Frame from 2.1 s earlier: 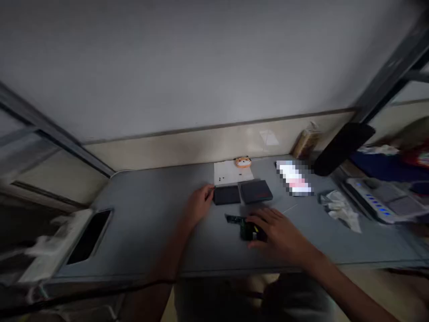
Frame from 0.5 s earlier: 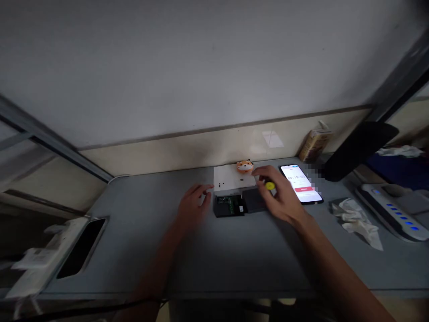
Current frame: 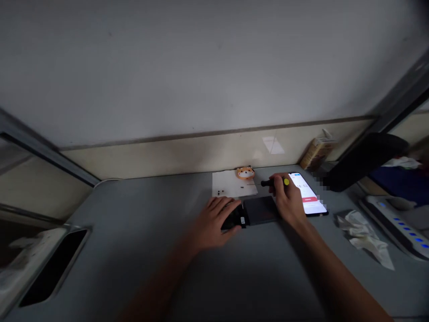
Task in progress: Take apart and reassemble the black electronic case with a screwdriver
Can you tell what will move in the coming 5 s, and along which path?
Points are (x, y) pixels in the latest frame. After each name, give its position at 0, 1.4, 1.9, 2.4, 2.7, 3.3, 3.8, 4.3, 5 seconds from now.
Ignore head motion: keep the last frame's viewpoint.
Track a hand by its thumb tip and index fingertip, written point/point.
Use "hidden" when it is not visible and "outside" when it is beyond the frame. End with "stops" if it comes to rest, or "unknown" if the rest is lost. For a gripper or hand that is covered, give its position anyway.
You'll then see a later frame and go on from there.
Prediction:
black screwdriver with yellow cap: (273, 182) (267, 188) (263, 192) (261, 195) (260, 198) (258, 198) (258, 199) (247, 192) (254, 187)
left hand: (236, 224)/(241, 202) (235, 225)/(234, 203) (230, 207)/(231, 208) (225, 207)/(228, 210) (229, 211)/(231, 213) (239, 223)/(240, 203) (238, 223)/(238, 209) (238, 223)/(236, 212) (239, 222)/(237, 216)
right hand: (274, 173)/(269, 180) (277, 169)/(267, 184) (272, 172)/(264, 188) (268, 177)/(261, 190) (259, 192)/(258, 193) (257, 189)/(256, 194) (254, 191)/(256, 196) (236, 186)/(243, 188) (254, 172)/(250, 186)

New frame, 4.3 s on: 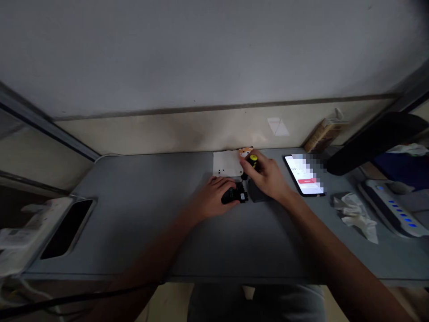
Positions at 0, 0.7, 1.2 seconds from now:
black screwdriver with yellow cap: (249, 169) (256, 165) (258, 166)
right hand: (238, 162)/(245, 166) (258, 149)/(252, 164) (251, 152)/(254, 162)

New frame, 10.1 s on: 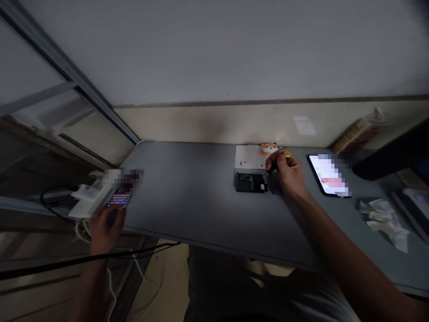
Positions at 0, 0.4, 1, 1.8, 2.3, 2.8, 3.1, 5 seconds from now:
left hand: (123, 210)/(118, 208) (151, 197)/(146, 192) (255, 191)/(258, 182) (255, 190)/(257, 183) (147, 199)/(131, 193) (125, 210)/(117, 207) (126, 210)/(118, 213) (127, 199)/(110, 186)
right hand: (281, 153)/(272, 166) (277, 153)/(279, 163) (276, 152)/(279, 159) (289, 143)/(275, 153) (280, 146)/(281, 157) stops

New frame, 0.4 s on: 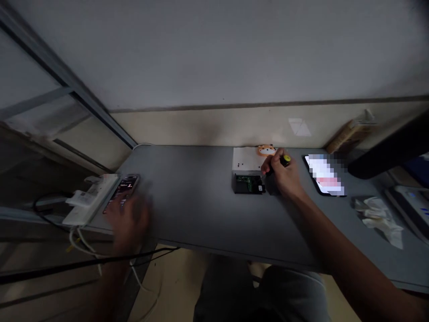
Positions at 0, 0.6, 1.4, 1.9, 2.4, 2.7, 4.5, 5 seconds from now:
left hand: (149, 201)/(144, 196) (253, 192)/(256, 183) (254, 191)/(255, 185) (144, 204)/(128, 198) (122, 215)/(114, 212) (123, 215)/(115, 218) (124, 204)/(106, 191) (124, 206)/(112, 202)
right hand: (274, 154)/(276, 164) (273, 154)/(276, 160) (284, 145)/(272, 154) (276, 148)/(278, 158) stops

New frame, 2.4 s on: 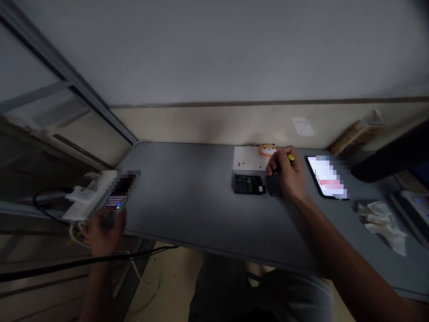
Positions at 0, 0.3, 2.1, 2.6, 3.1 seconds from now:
left hand: (121, 213)/(113, 209) (122, 212)/(114, 215) (123, 201)/(105, 188) (123, 203)/(111, 199) (124, 204)/(118, 204)

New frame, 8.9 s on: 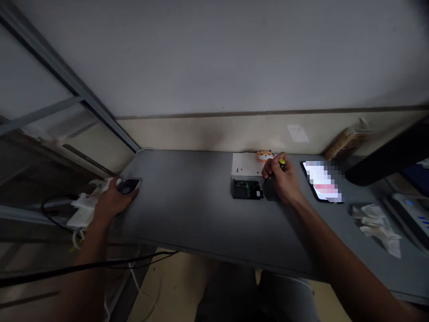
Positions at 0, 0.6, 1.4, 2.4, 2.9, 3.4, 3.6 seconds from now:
black screwdriver with yellow cap: (273, 171) (275, 167) (272, 168) (276, 160) (268, 164) (264, 165) (263, 166)
left hand: (135, 187)/(118, 178) (257, 197)/(256, 189) (252, 197)/(254, 192) (238, 177)/(241, 174) (241, 178)/(243, 180) (240, 179)/(239, 182) (237, 176)/(236, 178)
right hand: (274, 157)/(275, 165) (284, 151)/(273, 161) (274, 155)/(276, 165) (282, 151)/(278, 156) (276, 153)/(269, 159) (271, 156)/(266, 160) (269, 158)/(265, 162)

